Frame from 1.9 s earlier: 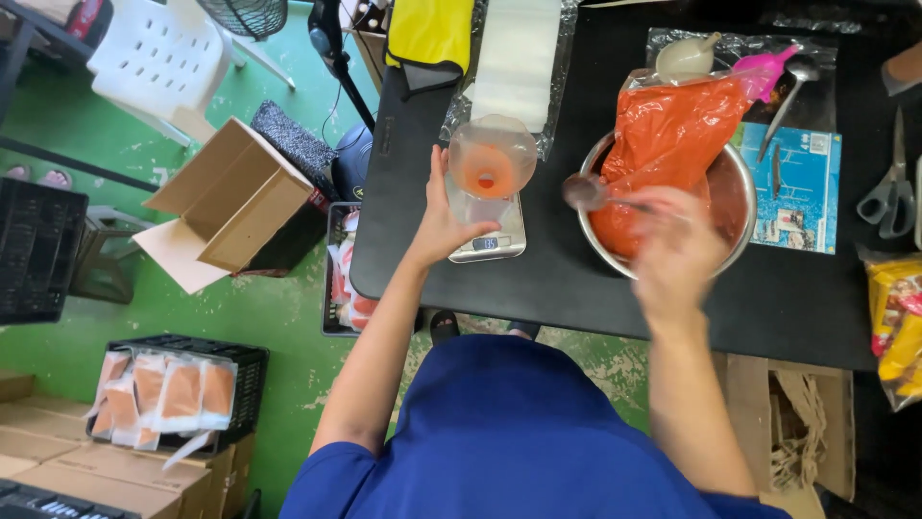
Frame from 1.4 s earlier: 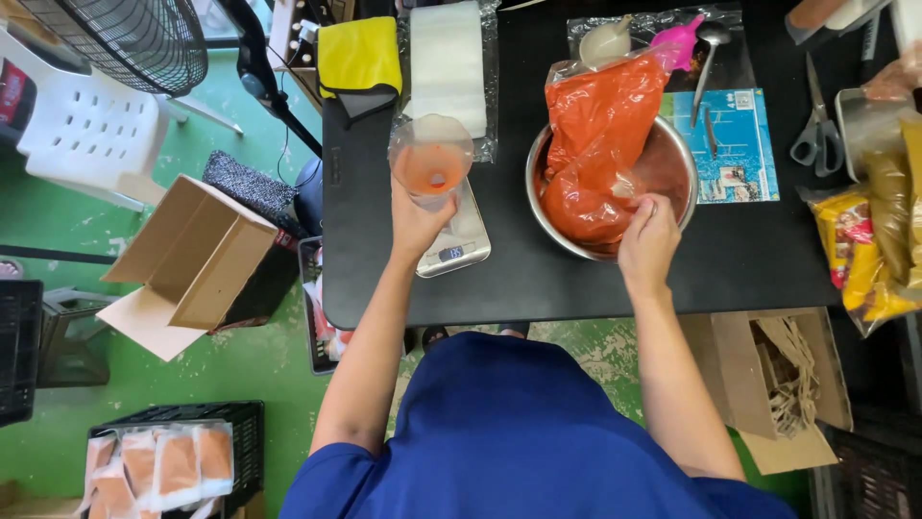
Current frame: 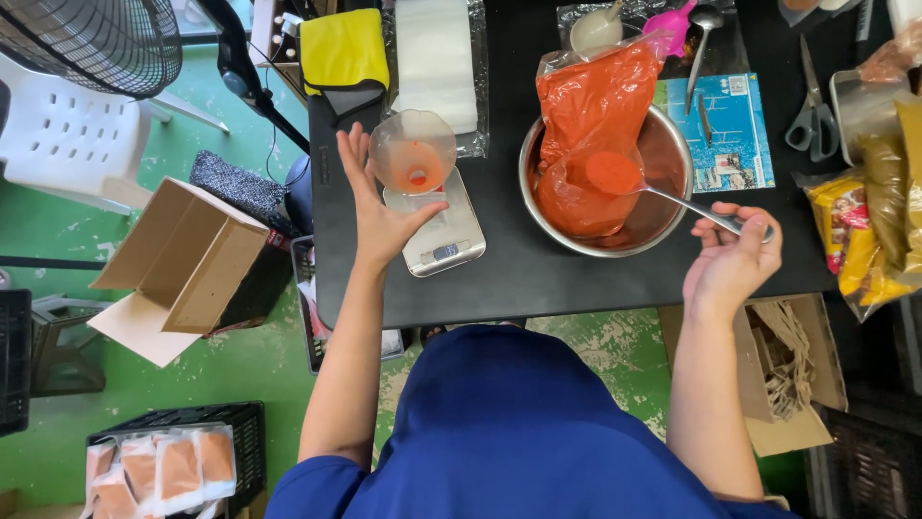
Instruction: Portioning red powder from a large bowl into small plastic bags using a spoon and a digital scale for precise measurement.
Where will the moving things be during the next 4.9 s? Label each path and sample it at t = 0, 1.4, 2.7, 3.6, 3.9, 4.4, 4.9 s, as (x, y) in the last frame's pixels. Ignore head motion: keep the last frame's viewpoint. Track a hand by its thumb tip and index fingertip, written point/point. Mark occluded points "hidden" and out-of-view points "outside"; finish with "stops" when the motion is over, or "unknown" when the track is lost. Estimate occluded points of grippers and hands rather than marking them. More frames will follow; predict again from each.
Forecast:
metal spoon: (674, 199) (490, 132) (443, 181) (699, 202) (622, 204) (620, 218) (620, 218)
clear plastic funnel: (412, 153) (415, 146) (417, 146) (546, 156) (538, 150) stops
small clear plastic pouch: (429, 206) (427, 210) (428, 210) (420, 186) (420, 186) (407, 178) (391, 182)
left hand: (444, 201)/(341, 132) (436, 187)/(333, 100) (438, 190)/(339, 104) (574, 189)/(535, 123) (408, 155)/(369, 144) (379, 171)/(384, 153) (360, 172)/(372, 150)
right hand: (759, 220)/(741, 216) (567, 119)/(544, 125) (490, 227)/(480, 219) (771, 237)/(755, 229) (657, 203)/(650, 205) (485, 231)/(481, 230) (443, 290)/(429, 260)

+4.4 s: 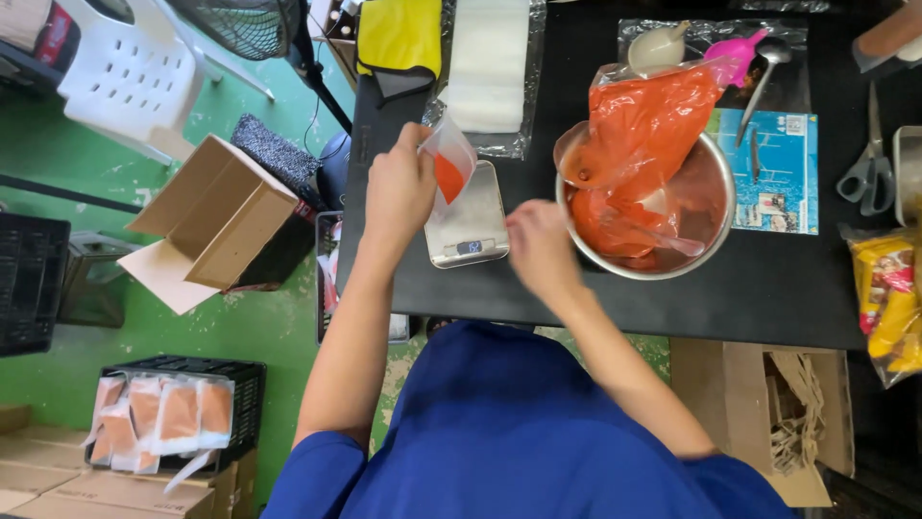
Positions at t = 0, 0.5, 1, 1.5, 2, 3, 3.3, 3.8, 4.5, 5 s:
metal spoon: (651, 235) (651, 235) (651, 235) (651, 235) (651, 235) (675, 213) (664, 216) (693, 240) (725, 224) (534, 199)
clear plastic funnel: (582, 159) (582, 159) (582, 159) (582, 159) (582, 159) (582, 163) (607, 113) (576, 115) (602, 173) (602, 173)
small clear plastic pouch: (448, 167) (432, 168) (419, 196) (427, 202) (459, 194) (461, 180) (461, 180) (461, 180) (461, 181) (482, 195)
left hand: (421, 156)/(429, 139) (403, 154)/(419, 135) (397, 177)/(412, 162) (403, 185)/(419, 168) (440, 172)/(456, 157) (587, 200)/(575, 186) (601, 161)/(574, 151) (573, 164)/(535, 146) (442, 154)/(437, 157) (477, 179)/(480, 179)
right hand: (514, 232)/(510, 231) (461, 284)/(452, 252) (469, 274)/(463, 251) (512, 255)/(499, 241) (521, 254)/(511, 238) (679, 212)/(669, 210) (675, 215)/(661, 217) (730, 246)/(707, 239) (813, 256)/(787, 248) (557, 175)/(559, 184)

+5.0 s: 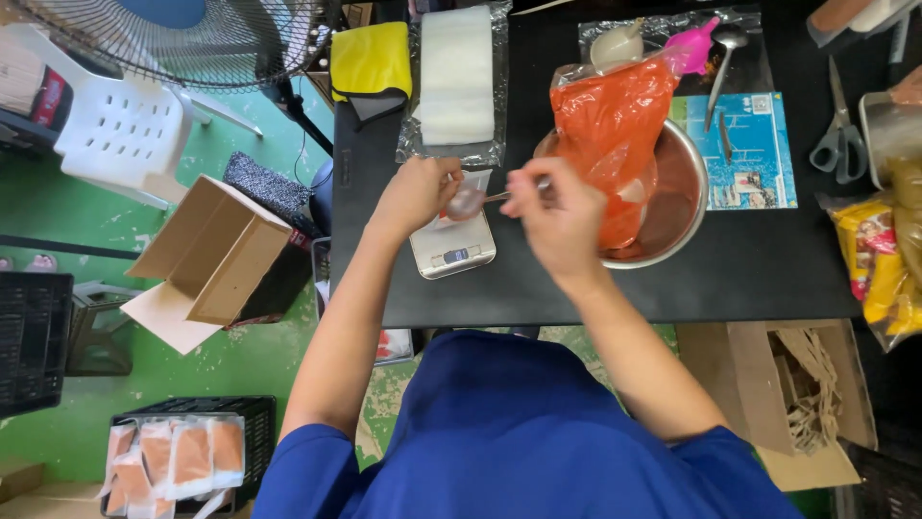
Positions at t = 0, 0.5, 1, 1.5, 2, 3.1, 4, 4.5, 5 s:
metal spoon: (498, 196) (477, 190) (484, 188) (527, 209) (683, 229) (644, 217) (644, 203) stops
small clear plastic pouch: (458, 202) (449, 205) (449, 203) (458, 194) (432, 189) (432, 186) (436, 236) (429, 238) (400, 253)
left hand: (452, 187)/(454, 186) (446, 191)/(450, 186) (446, 187)/(451, 183) (445, 177)/(449, 175) (414, 160)/(412, 159) (412, 168)/(409, 162) (432, 217)/(439, 216) (408, 192)/(419, 197) (402, 219)/(406, 224)
right hand: (518, 172)/(522, 181) (463, 182)/(473, 190) (478, 177)/(480, 186) (591, 206)/(580, 204) (727, 251)/(715, 244) (684, 236)/(670, 224) (418, 206)/(433, 208) (430, 197)/(441, 204) (435, 249)/(439, 244)

